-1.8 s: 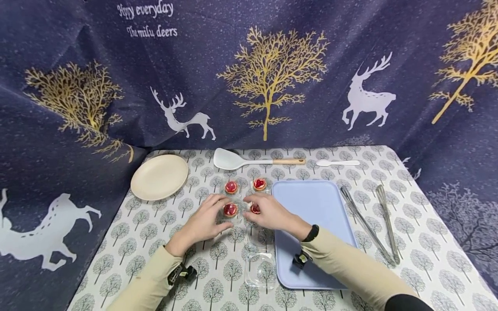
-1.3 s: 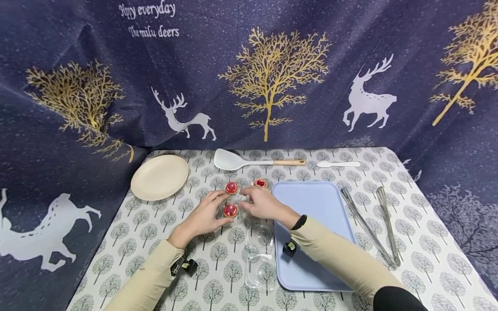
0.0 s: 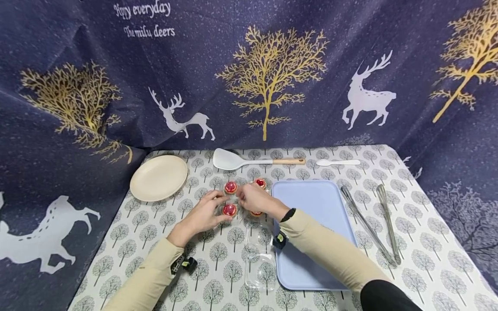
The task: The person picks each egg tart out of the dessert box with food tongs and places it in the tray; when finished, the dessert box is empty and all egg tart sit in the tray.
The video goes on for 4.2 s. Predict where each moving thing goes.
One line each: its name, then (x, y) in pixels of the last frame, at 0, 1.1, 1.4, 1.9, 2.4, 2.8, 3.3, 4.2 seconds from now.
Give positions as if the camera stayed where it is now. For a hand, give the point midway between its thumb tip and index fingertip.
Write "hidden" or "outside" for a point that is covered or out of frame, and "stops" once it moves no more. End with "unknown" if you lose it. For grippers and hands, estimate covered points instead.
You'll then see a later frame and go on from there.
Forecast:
left hand: (229, 209) (230, 211) (230, 211) (230, 210) (230, 210) (231, 211) (228, 210) (225, 218)
right hand: (237, 201) (240, 203) (240, 202) (240, 204) (240, 202) (240, 198) (233, 207) (233, 216)

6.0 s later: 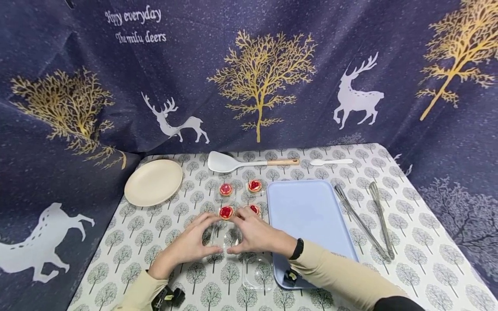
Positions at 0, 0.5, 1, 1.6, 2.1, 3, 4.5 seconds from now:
left hand: (221, 235) (221, 237) (222, 240) (221, 242) (218, 240) (217, 205) (221, 186)
right hand: (226, 236) (226, 238) (227, 241) (228, 242) (227, 232) (229, 189) (233, 181)

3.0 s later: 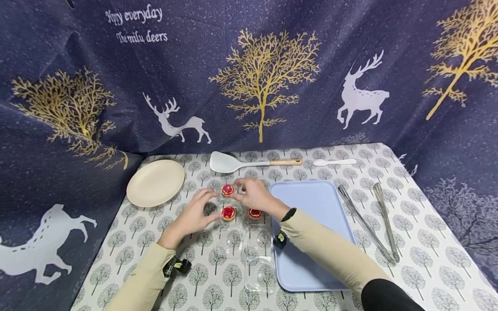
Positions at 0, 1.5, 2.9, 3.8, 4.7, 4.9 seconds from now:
left hand: (219, 206) (223, 187) stops

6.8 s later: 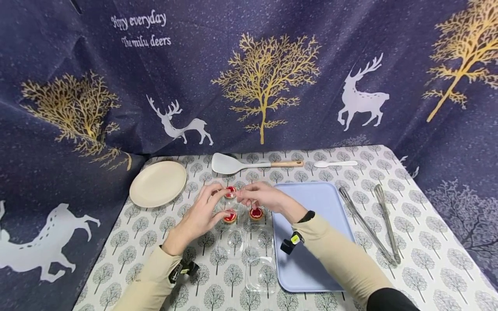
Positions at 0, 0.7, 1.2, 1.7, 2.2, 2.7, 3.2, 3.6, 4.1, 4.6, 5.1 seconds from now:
clear plastic dessert box lid: (230, 196) (230, 208) (231, 212) (234, 214) (235, 221) (235, 236) (232, 256) (229, 268) (229, 274) stops
left hand: (228, 203) (229, 209) (230, 212) (230, 218) (229, 224) (229, 237) (227, 254) (227, 268) (227, 276) stops
right hand: (236, 199) (236, 210) (239, 211) (240, 217) (240, 224) (239, 237) (234, 258) (230, 269) (230, 276) stops

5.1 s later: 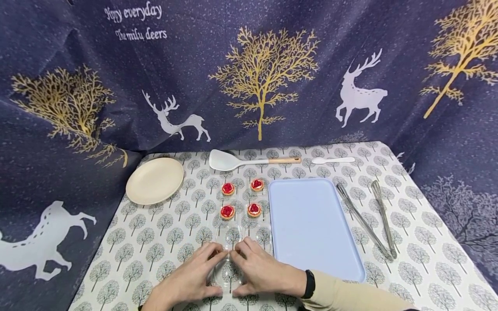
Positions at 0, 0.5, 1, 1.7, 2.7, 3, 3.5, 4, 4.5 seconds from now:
left hand: (226, 274) (226, 270) (231, 244) (242, 213) (253, 207) stops
right hand: (229, 276) (235, 265) (261, 233) (313, 201) (362, 199) (367, 203) (367, 208) (366, 206) (364, 202)

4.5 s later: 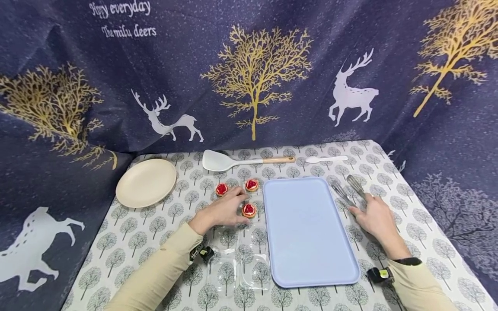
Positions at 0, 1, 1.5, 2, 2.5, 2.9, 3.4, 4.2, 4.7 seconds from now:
metal food tongs: (365, 212) (340, 201) (323, 200) (301, 201) (287, 204) (283, 206) (280, 205) stops
right hand: (358, 200) (327, 194) (307, 197) (289, 203) (278, 205) (274, 207) (270, 208) stops

